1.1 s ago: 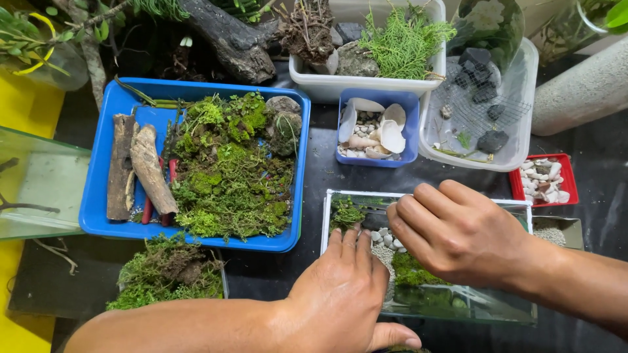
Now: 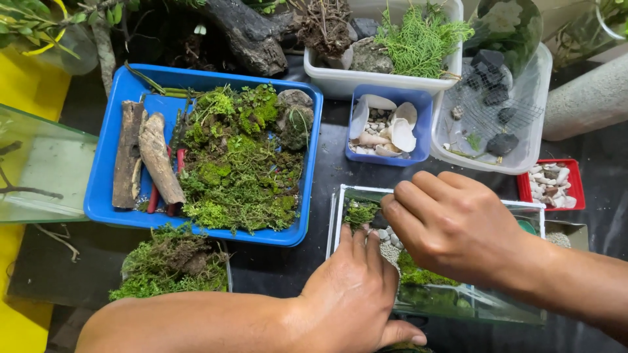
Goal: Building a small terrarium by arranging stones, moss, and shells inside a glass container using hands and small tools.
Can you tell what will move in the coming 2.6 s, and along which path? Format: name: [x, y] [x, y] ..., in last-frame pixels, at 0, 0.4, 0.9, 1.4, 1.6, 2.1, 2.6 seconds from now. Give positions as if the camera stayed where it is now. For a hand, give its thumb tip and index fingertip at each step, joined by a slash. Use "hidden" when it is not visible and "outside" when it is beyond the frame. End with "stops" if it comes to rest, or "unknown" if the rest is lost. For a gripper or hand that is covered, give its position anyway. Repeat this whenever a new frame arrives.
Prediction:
metal tweezers: hidden hidden [475, 209] [511, 226] [515, 227] stops
left hand: [425, 340]/[378, 259] [425, 341]/[377, 261] [415, 296]/[392, 284] [375, 216]/[375, 226] [375, 214]/[374, 226] [377, 214]/[378, 223] [371, 219]/[391, 222]
right hand: [390, 201]/[408, 220] [385, 203]/[401, 220] [470, 213]/[485, 205] [516, 227]/[527, 226] stops

